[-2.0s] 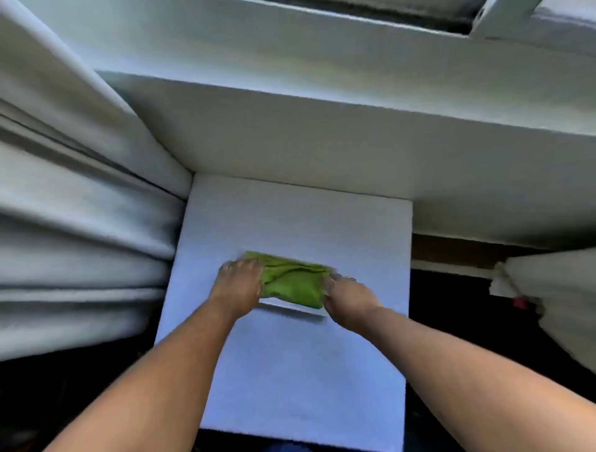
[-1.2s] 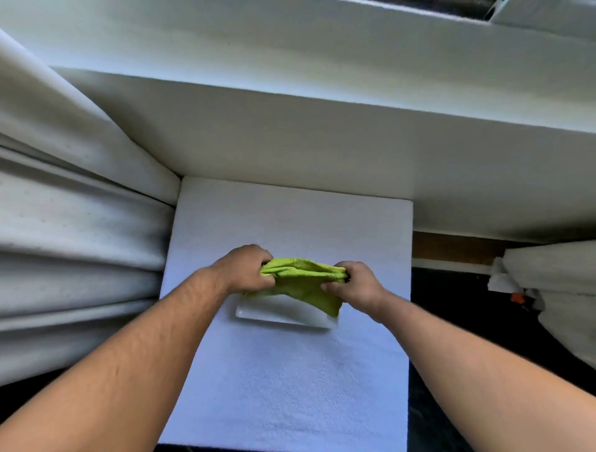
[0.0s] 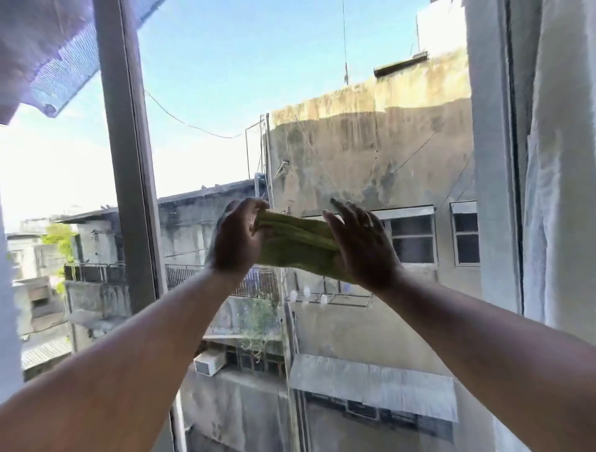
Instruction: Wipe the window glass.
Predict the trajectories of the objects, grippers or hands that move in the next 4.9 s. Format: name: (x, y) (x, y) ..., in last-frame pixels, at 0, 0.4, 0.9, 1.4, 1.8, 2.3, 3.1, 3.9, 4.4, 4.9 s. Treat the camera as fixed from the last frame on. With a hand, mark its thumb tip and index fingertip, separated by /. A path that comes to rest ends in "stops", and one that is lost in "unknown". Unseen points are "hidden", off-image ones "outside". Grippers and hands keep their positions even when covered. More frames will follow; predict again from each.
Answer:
green cloth: (300, 244) (294, 240) (291, 224) (300, 243) (316, 225) (350, 222) (273, 299) (300, 353) (296, 325) (307, 305)
left hand: (267, 229)/(265, 206) (244, 200)/(232, 164) (240, 195)/(229, 159) (242, 198)/(231, 160) (241, 197)/(231, 160) (242, 199)/(233, 161) (261, 204)/(257, 166) (237, 198)/(226, 161) stops
right hand: (341, 242)/(333, 217) (318, 254)/(292, 249) (285, 245)/(269, 217) (287, 261)/(275, 240) (309, 229)/(308, 207) (336, 232)/(343, 202) (269, 324)/(248, 294) (301, 363)/(273, 353) (294, 332)/(270, 323) (303, 312)/(285, 289)

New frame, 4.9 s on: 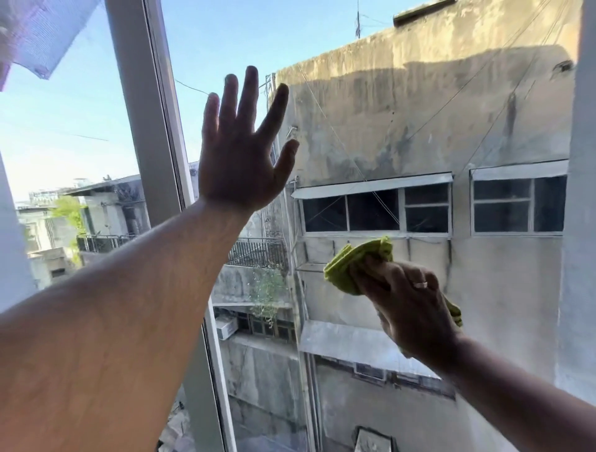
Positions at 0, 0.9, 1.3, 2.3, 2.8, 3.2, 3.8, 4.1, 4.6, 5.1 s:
green cloth: (382, 280) (302, 363) (399, 165) (432, 226) (333, 255) (531, 165) (432, 232) (314, 344) (466, 137) (459, 113)
left hand: (293, 137)/(276, 82) (290, 136)/(275, 84) (288, 137)/(276, 86) (306, 143)/(283, 84) (322, 153)/(312, 100) (328, 152)/(320, 99) (316, 147)/(317, 103) (315, 148)/(315, 102) (313, 146)/(315, 102) (303, 140)/(309, 103)
right hand: (373, 287)/(356, 260) (310, 376)/(274, 362) (374, 170)/(391, 128) (425, 243)/(417, 206) (323, 284)/(304, 246) (506, 169)/(532, 129) (420, 258)/(410, 219) (314, 368)/(283, 344) (435, 143)/(457, 100) (448, 125)/(443, 81)

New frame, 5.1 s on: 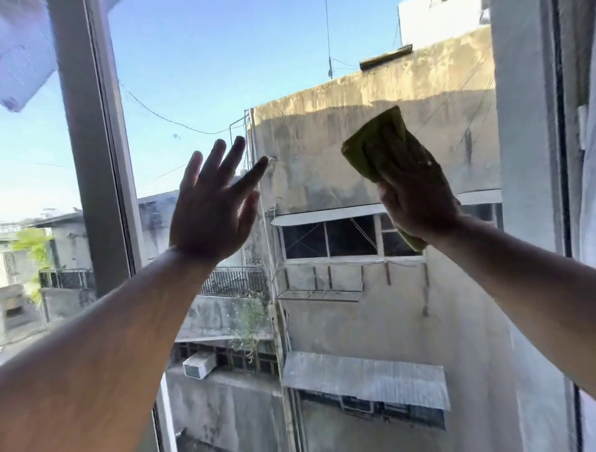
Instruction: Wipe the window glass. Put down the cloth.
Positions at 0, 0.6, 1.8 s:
green cloth: (391, 163) (260, 357) hidden
left hand: (251, 189)/(256, 155) (249, 360)/(228, 300) unknown
right hand: (384, 173)/(376, 136) (284, 362)/(268, 347) unknown

